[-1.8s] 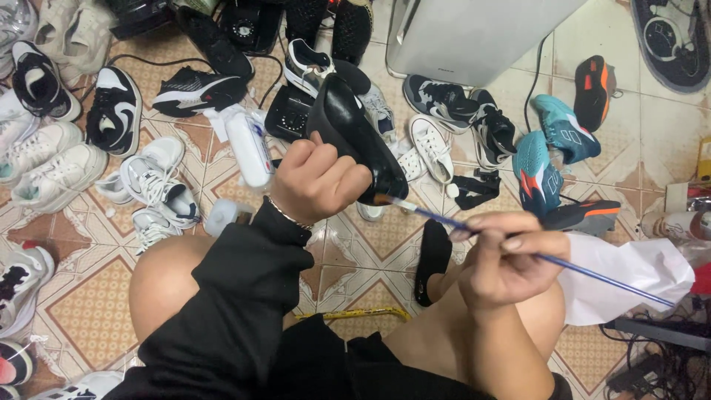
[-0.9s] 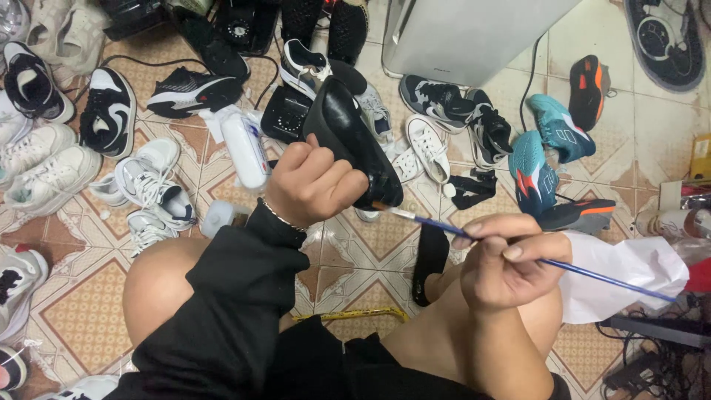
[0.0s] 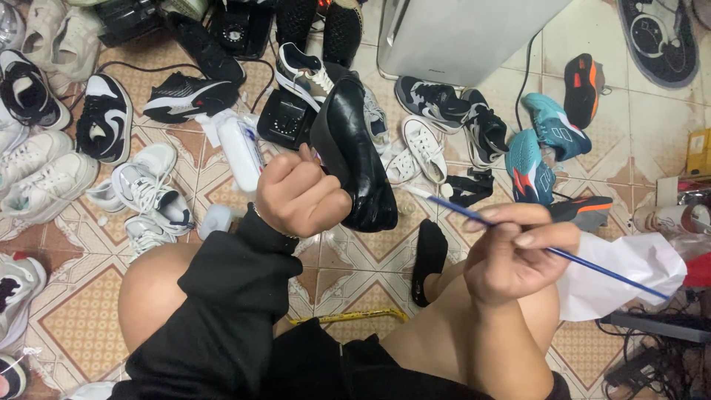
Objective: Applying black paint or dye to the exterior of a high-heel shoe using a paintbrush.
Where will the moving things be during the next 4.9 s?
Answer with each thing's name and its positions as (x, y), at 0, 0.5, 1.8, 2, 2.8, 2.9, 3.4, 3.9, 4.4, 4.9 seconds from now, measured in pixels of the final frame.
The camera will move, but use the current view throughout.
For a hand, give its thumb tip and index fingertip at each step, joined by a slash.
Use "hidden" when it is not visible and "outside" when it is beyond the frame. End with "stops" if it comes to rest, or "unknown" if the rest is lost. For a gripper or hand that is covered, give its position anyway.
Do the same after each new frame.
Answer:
black high-heel shoe with buckles: (353, 153) (353, 155) (359, 161) (359, 161) (350, 160) (364, 166) (378, 165) (375, 144) (367, 134) (366, 134)
blue-handled paintbrush: (529, 241) (523, 231) (500, 199) (505, 193) (536, 202) (534, 204) (463, 218) (491, 216) (491, 229) (475, 220)
left hand: (313, 159)/(321, 200) (321, 185)/(319, 204) (325, 177)/(323, 203) (320, 165)/(322, 202) (323, 149)/(318, 149) (334, 154)/(328, 148) (355, 180)/(353, 153) (352, 178)/(342, 151) (350, 176)/(331, 148) (349, 176)/(328, 148)
right hand: (507, 224)/(529, 235) (514, 217)/(532, 226) (507, 186)/(520, 190) (504, 182)/(519, 188) (530, 186)/(544, 196) (522, 189)/(534, 202) (436, 200)/(459, 210) (471, 193)/(492, 209) (458, 201)/(475, 217) (454, 198)/(472, 211)

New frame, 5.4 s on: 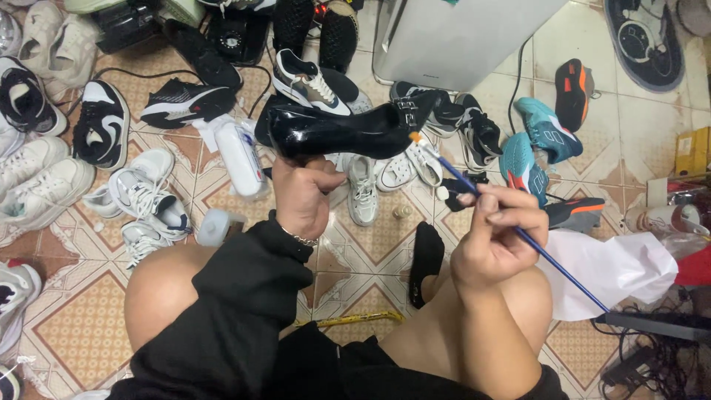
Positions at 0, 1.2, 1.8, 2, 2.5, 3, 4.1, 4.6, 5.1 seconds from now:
black high-heel shoe with buckles: (350, 132) (365, 157) (368, 163) (368, 162) (369, 158) (365, 156) (363, 143) (379, 164) (384, 157)
blue-handled paintbrush: (510, 222) (464, 238) (464, 245) (468, 252) (460, 255) (455, 258) (422, 221) (422, 219) (428, 211)
left hand: (337, 177)/(315, 154) (356, 186)/(346, 157) (360, 189)/(350, 177) (359, 190)/(350, 175) (362, 189)/(350, 177) (363, 184)/(346, 172) (374, 207)/(359, 189) (382, 202)/(373, 192) (397, 205)/(383, 198)
right hand: (483, 195)/(495, 215) (442, 224)/(463, 234) (440, 223)/(461, 237) (440, 229)/(460, 242) (430, 232)/(448, 244) (427, 232)/(443, 247) (387, 206)/(386, 190) (383, 195)/(389, 194) (406, 185)/(411, 188)

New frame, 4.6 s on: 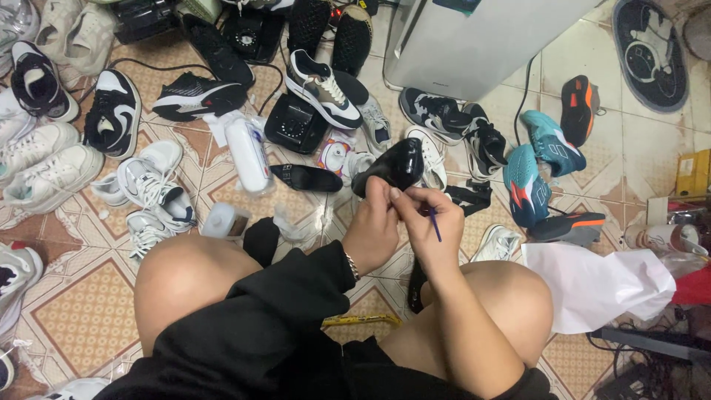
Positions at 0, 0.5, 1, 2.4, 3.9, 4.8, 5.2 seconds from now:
black high-heel shoe with buckles: (393, 166) (399, 159) (456, 155) (358, 140) (389, 135) (400, 152) (405, 147)
blue-handled paintbrush: (433, 222) (440, 214) (528, 238) (465, 207) (508, 220) (547, 215) (541, 223)
left hand: (394, 203)/(386, 193) (408, 207)/(395, 199) (349, 194)/(328, 133) (374, 183)/(361, 166) (404, 200)/(391, 169) (387, 221)/(378, 197) (389, 221)/(383, 195)
right hand: (395, 196)/(401, 196) (420, 188)/(424, 191) (514, 182)/(503, 200) (466, 200)/(465, 201) (502, 205)/(503, 208) (524, 197)/(540, 209) (522, 208)/(542, 223)

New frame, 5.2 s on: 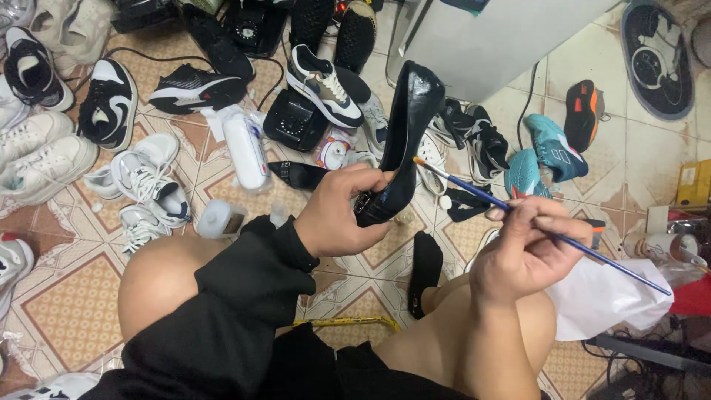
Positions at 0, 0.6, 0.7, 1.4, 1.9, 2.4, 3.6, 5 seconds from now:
black high-heel shoe with buckles: (403, 144) (393, 137) (394, 136) (389, 130) (388, 127) (391, 130) (421, 163) (419, 173)
blue-handled paintbrush: (542, 226) (533, 235) (532, 242) (522, 255) (527, 246) (538, 260) (566, 255) (535, 240)
left hand: (385, 220)/(380, 193) (386, 217)/(375, 192) (386, 215)/(377, 192) (382, 210)/(376, 192) (383, 207)/(366, 194) (384, 213)/(369, 196) (376, 248)/(366, 221) (377, 247)/(372, 224)
right hand: (522, 210)/(542, 225) (512, 216)/(530, 233) (511, 216)/(527, 238) (501, 231)/(521, 249) (513, 226)/(532, 247) (518, 237)/(536, 256) (554, 234)/(564, 257) (542, 227)/(550, 251)

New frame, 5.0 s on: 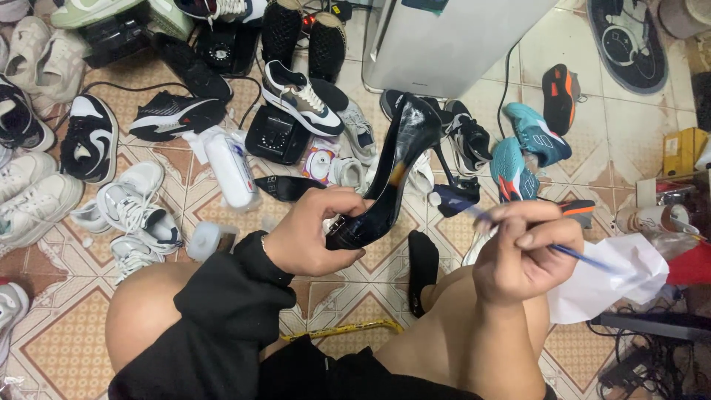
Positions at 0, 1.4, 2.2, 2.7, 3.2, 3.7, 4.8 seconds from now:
black high-heel shoe with buckles: (393, 172) (394, 177) (385, 163) (365, 146) (378, 155) (390, 166) (393, 171)
blue-handled paintbrush: (513, 228) (544, 238) (536, 226) (504, 238) (536, 230) stops
left hand: (359, 250)/(352, 227) (354, 247)/(385, 214) (356, 236)/(371, 205) (354, 224)/(356, 196) (359, 229)/(352, 212) (360, 242)/(356, 226) (355, 248)/(382, 213)
right hand: (519, 214)/(529, 237) (520, 210)/(532, 231) (537, 205)/(548, 231) (491, 217)/(509, 235) (511, 205)/(524, 229) (526, 212)/(535, 232) (519, 210)/(530, 232)

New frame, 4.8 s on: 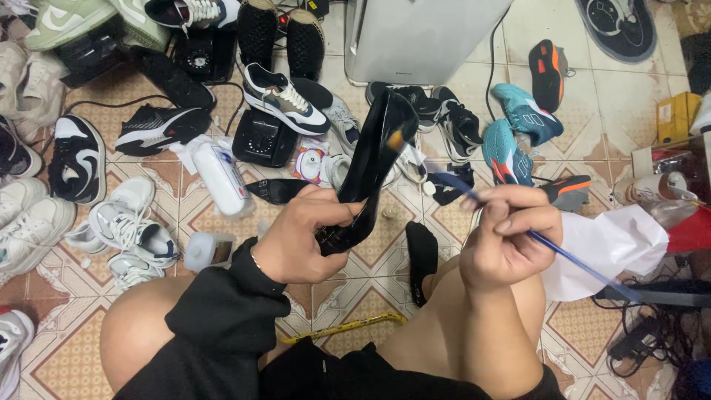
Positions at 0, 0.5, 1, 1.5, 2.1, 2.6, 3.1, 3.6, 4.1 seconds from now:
black high-heel shoe with buckles: (370, 169) (370, 170) (371, 172) (375, 165) (395, 184) (391, 172) (388, 155) (407, 192) (335, 206)
blue-handled paintbrush: (514, 221) (515, 220) (508, 215) (479, 197) (433, 188) (421, 200) (411, 212) (443, 205) (423, 195)
left hand: (339, 250)/(363, 212) (337, 249)/(363, 215) (337, 249)/(361, 223) (335, 229)/(336, 231) (344, 237)/(349, 225) (340, 228)/(346, 212) (314, 195)/(269, 124) (340, 283)/(361, 226) (361, 256)/(358, 229)
right hand: (497, 198)/(510, 219) (497, 197)/(509, 218) (493, 194)/(501, 217) (484, 171)/(486, 160) (413, 170)/(416, 153) (401, 154)/(403, 141) (422, 164)/(431, 156) (440, 170)/(437, 166) (410, 163)/(402, 161)

